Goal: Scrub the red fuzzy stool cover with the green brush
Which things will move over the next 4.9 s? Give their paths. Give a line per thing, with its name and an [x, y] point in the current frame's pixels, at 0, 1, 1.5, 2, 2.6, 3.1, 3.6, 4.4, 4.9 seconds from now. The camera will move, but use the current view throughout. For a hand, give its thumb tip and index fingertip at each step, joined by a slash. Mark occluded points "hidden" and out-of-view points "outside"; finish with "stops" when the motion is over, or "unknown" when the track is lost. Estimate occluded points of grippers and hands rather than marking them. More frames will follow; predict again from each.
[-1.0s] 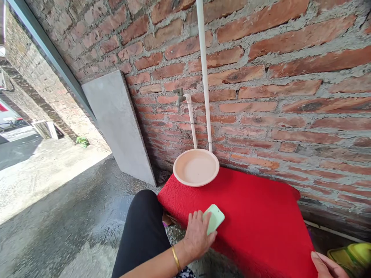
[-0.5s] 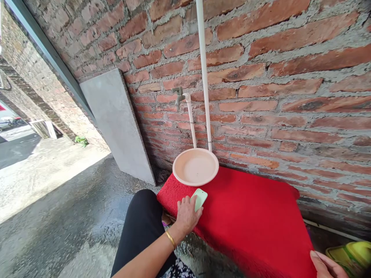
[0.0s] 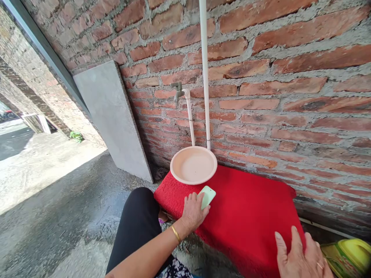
green scrub brush: [206, 198] [234, 212] [223, 208] [223, 208] [223, 208] [229, 212] [225, 200] [234, 202] [233, 207]
left hand: [208, 208]/[204, 195] [237, 229]/[232, 208] [194, 157]/[194, 159] [240, 168]/[243, 174] [234, 187]/[232, 193] [211, 205]/[215, 195] [217, 209]/[217, 193] [212, 208]/[212, 193] [211, 207]/[212, 193]
right hand: [280, 239]/[298, 227] [253, 233]/[261, 219] unknown

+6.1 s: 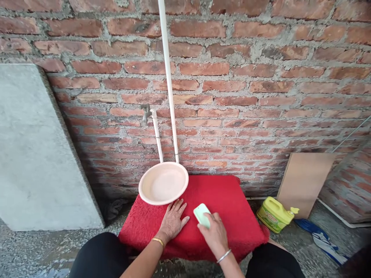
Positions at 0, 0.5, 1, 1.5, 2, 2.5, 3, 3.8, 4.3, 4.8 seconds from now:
green scrub brush: [203, 215] [243, 217] [245, 221] [195, 204] [206, 196] [231, 196] [203, 189] [192, 185] [191, 181] [232, 182]
right hand: [204, 224]/[205, 214] [237, 219]/[241, 215] [242, 226]/[245, 221] [197, 212]/[197, 203] [206, 202]/[209, 198] [227, 197]/[232, 196] [202, 194]/[205, 189] [192, 190]/[195, 187] [191, 186]/[194, 183] [229, 183]/[235, 184]

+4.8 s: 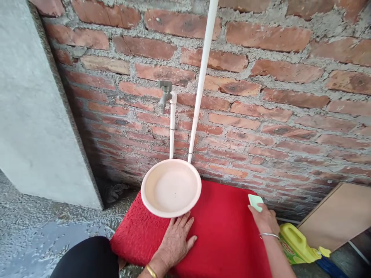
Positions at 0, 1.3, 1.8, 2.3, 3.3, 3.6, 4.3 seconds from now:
green scrub brush: [256, 204] [253, 234] [258, 237] [257, 238] [240, 219] [217, 210] [234, 203]
left hand: [192, 237]/[194, 219] [170, 175]/[165, 178] [241, 168]/[244, 175] [238, 177]/[236, 185] [176, 246]/[184, 226] stops
right hand: [249, 202]/[256, 203] [249, 235]/[249, 233] [256, 239]/[253, 236] [255, 241]/[253, 236] [237, 222]/[240, 218] [216, 217]/[217, 211] [233, 208]/[234, 205]

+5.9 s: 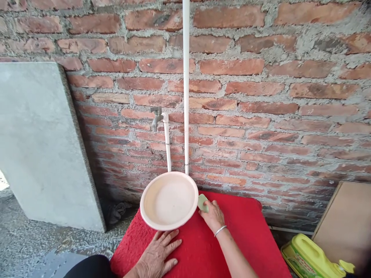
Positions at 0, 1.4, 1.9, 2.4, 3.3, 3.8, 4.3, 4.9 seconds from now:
green scrub brush: [203, 204] [269, 226] [200, 230] hidden hidden [189, 260] outside [218, 277]
left hand: [175, 261]/[183, 240] [176, 262]/[183, 241] [175, 260]/[182, 241] [176, 260]/[183, 240] [176, 259]/[183, 240] [174, 250]/[182, 237] stops
right hand: [203, 211]/[205, 205] [262, 223]/[269, 225] [201, 239]/[201, 231] unknown

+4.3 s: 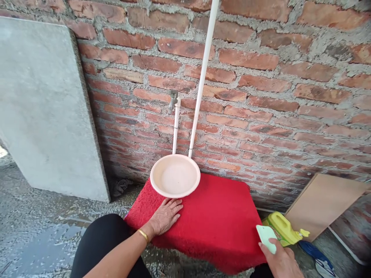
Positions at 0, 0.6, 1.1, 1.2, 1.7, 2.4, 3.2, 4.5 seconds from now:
green scrub brush: [267, 239] [212, 233] [202, 227] [199, 226] [194, 219] [168, 219] hidden [244, 219]
left hand: [178, 215]/[184, 206] [178, 215]/[184, 207] [171, 216]/[176, 211] [163, 212]/[168, 210] [145, 198]/[144, 192] [146, 201]/[145, 196] [146, 200]/[146, 197] [148, 195]/[144, 192]
right hand: [260, 240]/[264, 237] [213, 246]/[212, 236] unknown

